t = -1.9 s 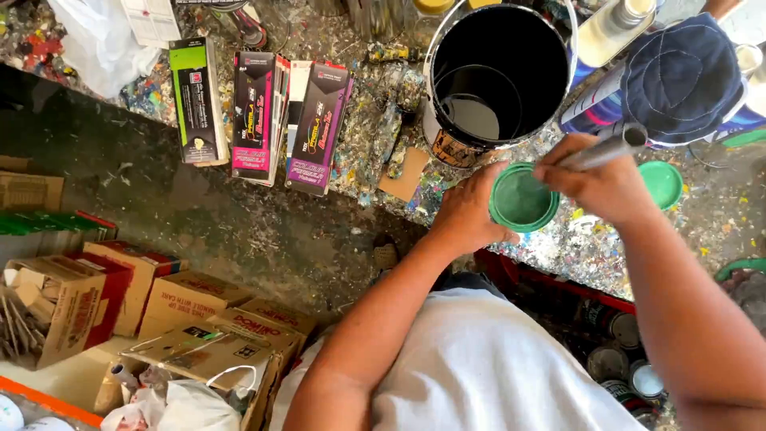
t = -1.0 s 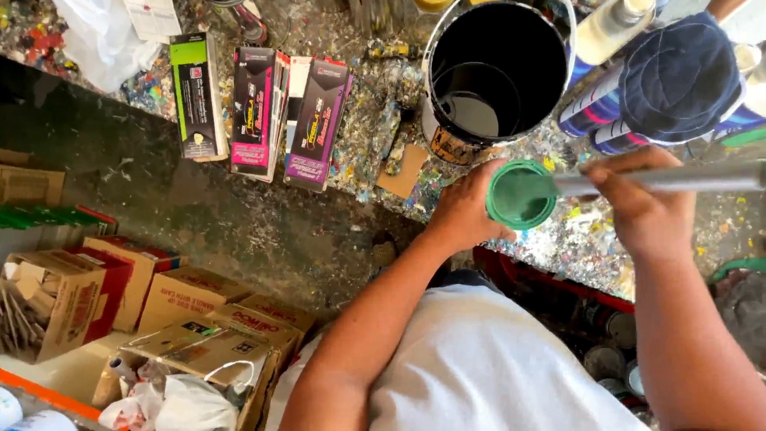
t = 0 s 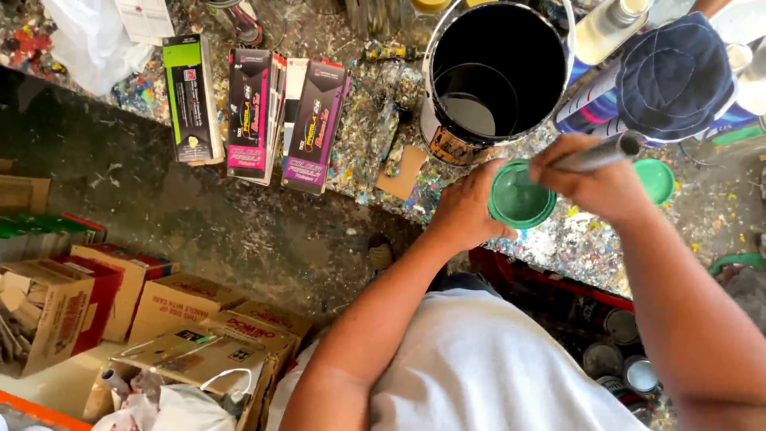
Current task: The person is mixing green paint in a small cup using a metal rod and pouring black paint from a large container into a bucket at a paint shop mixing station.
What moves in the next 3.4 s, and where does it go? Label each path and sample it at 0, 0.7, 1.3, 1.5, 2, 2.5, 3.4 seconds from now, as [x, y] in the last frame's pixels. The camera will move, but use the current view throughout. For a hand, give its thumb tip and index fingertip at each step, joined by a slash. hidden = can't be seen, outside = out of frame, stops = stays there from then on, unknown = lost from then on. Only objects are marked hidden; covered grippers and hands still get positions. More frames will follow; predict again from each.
metal stirring rod: [584, 159] [616, 173] [583, 188] [573, 163] [589, 161] [607, 168] [575, 141]
right hand: [539, 181]/[536, 185] [579, 176]/[576, 176] [543, 200]/[541, 195] [528, 184]/[532, 181] [544, 184]/[547, 180] [571, 171]/[564, 170] [534, 179]/[537, 173]

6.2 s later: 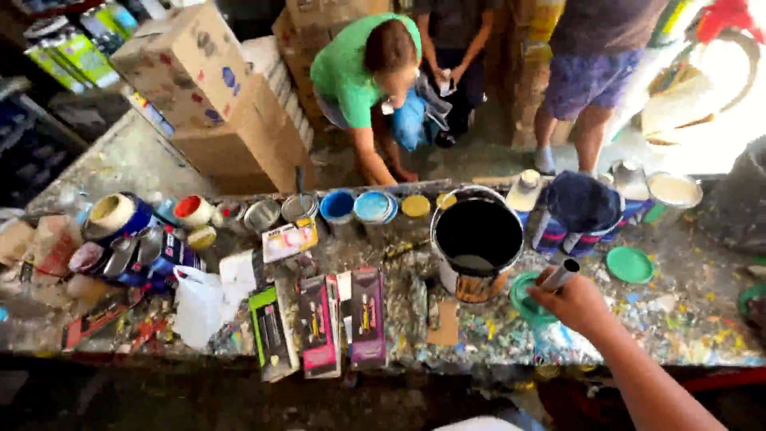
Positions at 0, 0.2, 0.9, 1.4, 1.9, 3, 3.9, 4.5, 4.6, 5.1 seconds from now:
metal stirring rod: [552, 281] [567, 281] [595, 255] [562, 255] [544, 295] [547, 305] stops
right hand: [532, 289]/[537, 284] [538, 292]/[544, 284] [560, 274]/[562, 272] [528, 282]/[542, 287] [522, 318]/[519, 296] outside [649, 382]/[655, 357] [581, 347]/[567, 314] [584, 334]/[571, 312] [520, 215]/[516, 227]

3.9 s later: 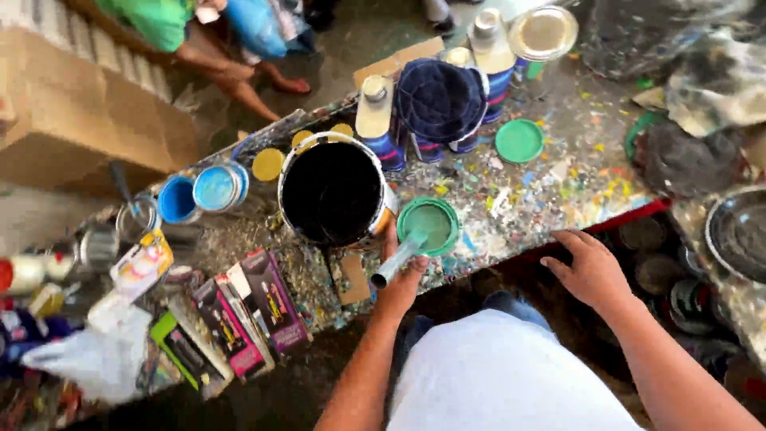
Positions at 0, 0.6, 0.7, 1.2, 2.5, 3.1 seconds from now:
Davies black paint bucket: [335, 195] [335, 195] [335, 195] [337, 190] [354, 184] [357, 188]
left hand: [424, 254]/[393, 219] [431, 268]/[406, 242] [414, 269]/[394, 248] [270, 204]/[292, 210] [357, 265]/[346, 241] [362, 268]/[348, 243]
right hand: [546, 261]/[550, 231] [481, 252]/[464, 220] [482, 238]/[468, 216] [366, 153]/[381, 155] [396, 128]/[392, 135] [401, 137]/[399, 139]

